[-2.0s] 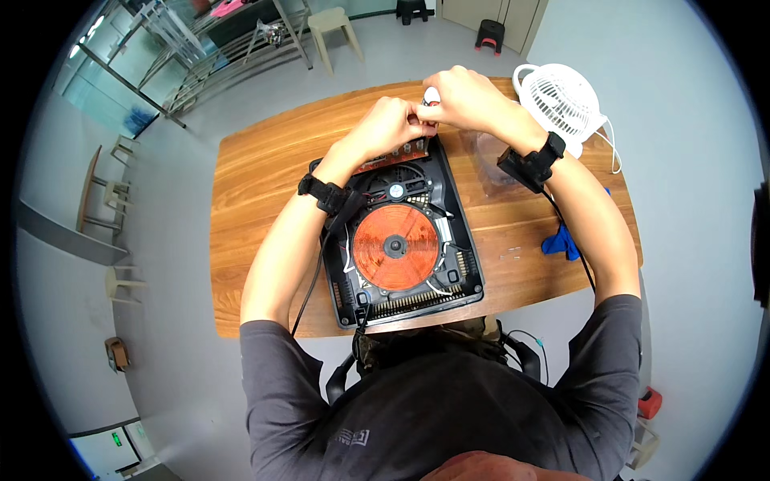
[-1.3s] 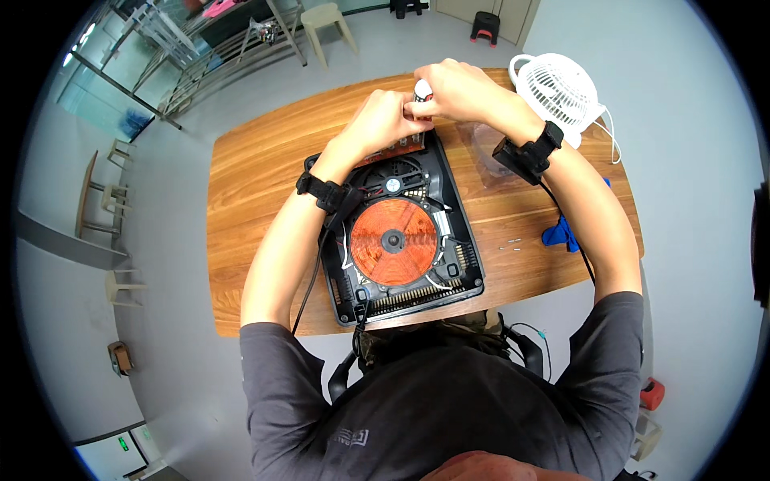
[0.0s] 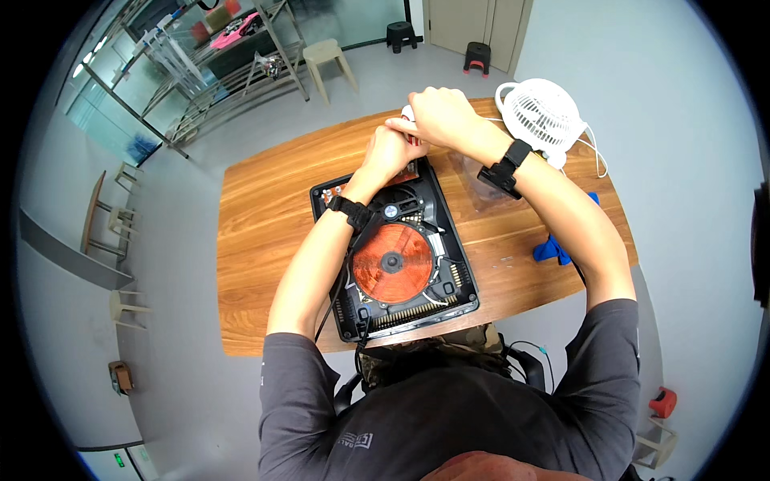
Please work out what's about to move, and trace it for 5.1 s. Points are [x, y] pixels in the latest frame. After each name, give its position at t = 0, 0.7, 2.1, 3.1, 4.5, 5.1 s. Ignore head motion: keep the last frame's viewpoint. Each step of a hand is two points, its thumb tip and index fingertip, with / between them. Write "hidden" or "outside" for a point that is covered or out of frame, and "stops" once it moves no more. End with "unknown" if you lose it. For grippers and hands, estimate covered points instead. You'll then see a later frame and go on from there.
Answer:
right hand: [392, 127]/[422, 113] [399, 126]/[424, 115] [405, 133]/[410, 114] [407, 131]/[418, 109] [411, 138]/[409, 123] [410, 135]/[406, 124]

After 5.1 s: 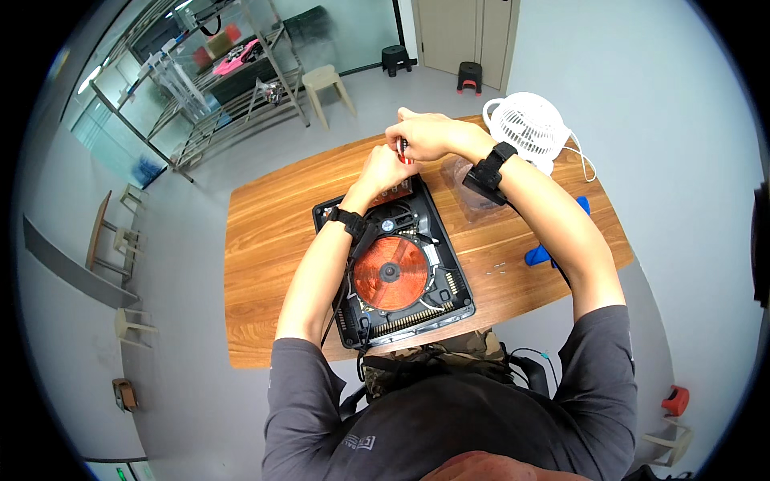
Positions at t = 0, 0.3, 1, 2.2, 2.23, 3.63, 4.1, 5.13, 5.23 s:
red and white handled screwdriver: [403, 154] [403, 152] [403, 153] [405, 163] [406, 162] [498, 160] [513, 170] [420, 141] [414, 141]
left hand: [420, 169]/[407, 159] [421, 164]/[404, 158] [421, 168]/[406, 159] [404, 189]/[402, 178] [404, 190]/[402, 179] [465, 231]/[464, 226] [477, 248]/[479, 241] [420, 157]/[419, 148] [420, 156]/[415, 148]
right hand: [400, 153]/[397, 144] [391, 146]/[400, 130] [393, 149]/[405, 130] [400, 155]/[405, 129] [401, 154]/[406, 129] [492, 149]/[500, 128] [508, 159]/[519, 137] [412, 126]/[427, 115] [406, 127]/[421, 117]

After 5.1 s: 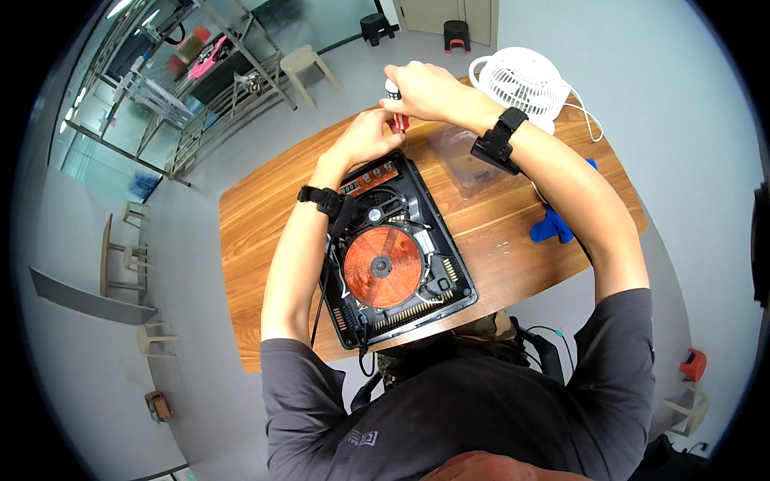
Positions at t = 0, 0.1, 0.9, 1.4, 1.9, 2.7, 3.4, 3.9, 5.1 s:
red and white handled screwdriver: [398, 117] [391, 117] [379, 128] [374, 130] stops
left hand: [401, 134]/[400, 124] [401, 133]/[394, 124] [394, 141]/[392, 130] [396, 144]/[387, 134] [392, 140]/[381, 128] [387, 137]/[378, 137] [394, 137]/[377, 131] [392, 137]/[375, 132] [393, 131]/[376, 124]
right hand: [384, 102]/[401, 87] [378, 105]/[394, 90] [364, 118]/[379, 101] [358, 124]/[374, 104] [349, 123]/[357, 107] [352, 118]/[369, 108] [353, 115]/[367, 104] [358, 121]/[370, 104] [357, 119]/[357, 101]

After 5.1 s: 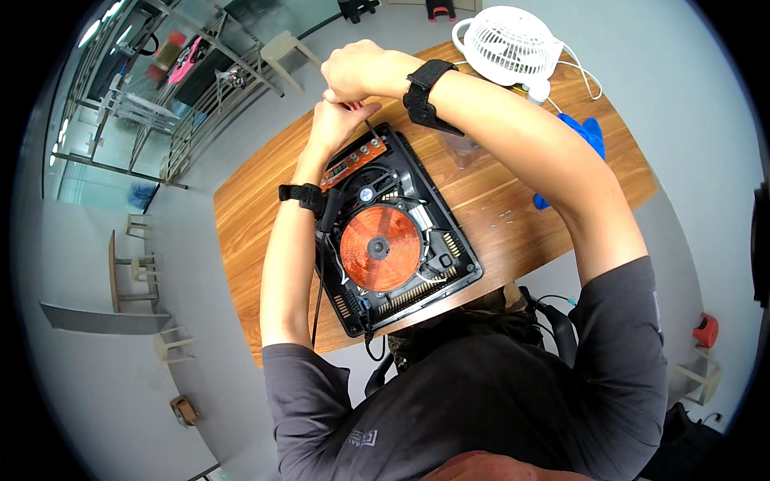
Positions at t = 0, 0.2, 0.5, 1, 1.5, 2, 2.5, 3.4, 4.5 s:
red and white handled screwdriver: [353, 106] [349, 107] [350, 106] [354, 106] [354, 112] [358, 109] [360, 106] [498, 165] [494, 166]
left hand: [376, 107]/[359, 101] [373, 112]/[356, 103] [377, 109]/[358, 106] [379, 112]/[359, 104] [370, 139]/[365, 138] [377, 139]/[369, 135] [379, 134]/[372, 132] [483, 197]/[476, 185] [479, 191]/[472, 181]
right hand: [336, 99]/[335, 80] [336, 101]/[333, 84] [337, 101]/[341, 82] [330, 104]/[348, 84] [335, 103]/[348, 87] [342, 97]/[355, 83] [341, 94]/[352, 79] [493, 143]/[512, 130] [488, 146]/[508, 132]

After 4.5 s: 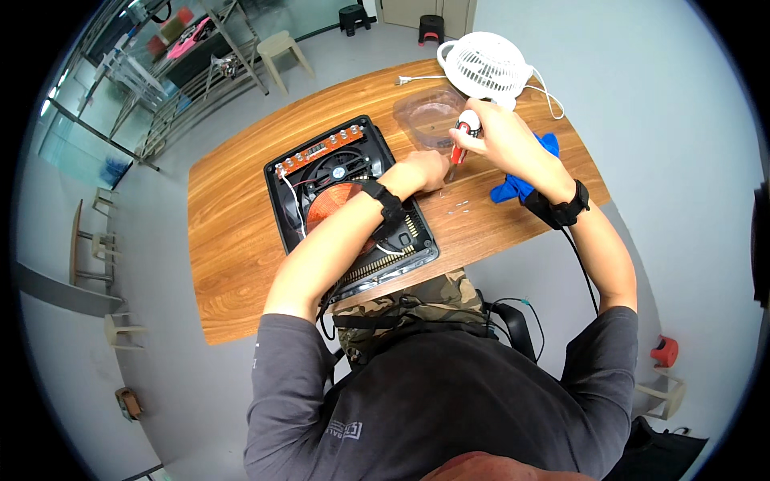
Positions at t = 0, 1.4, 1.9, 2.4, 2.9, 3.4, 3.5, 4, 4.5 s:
red and white handled screwdriver: [458, 150] [263, 140] [265, 138] [265, 139] [267, 138] [266, 136] [268, 136] [266, 137] [262, 139]
left hand: [442, 186]/[436, 178] [280, 145]/[270, 142] stops
right hand: [455, 131]/[473, 124] [245, 137]/[258, 118] [244, 132]/[257, 114] [246, 133]/[259, 114] [243, 131]/[267, 117] [244, 135]/[259, 112] [241, 132]/[267, 111] [250, 137]/[259, 117] [240, 139]/[256, 124]

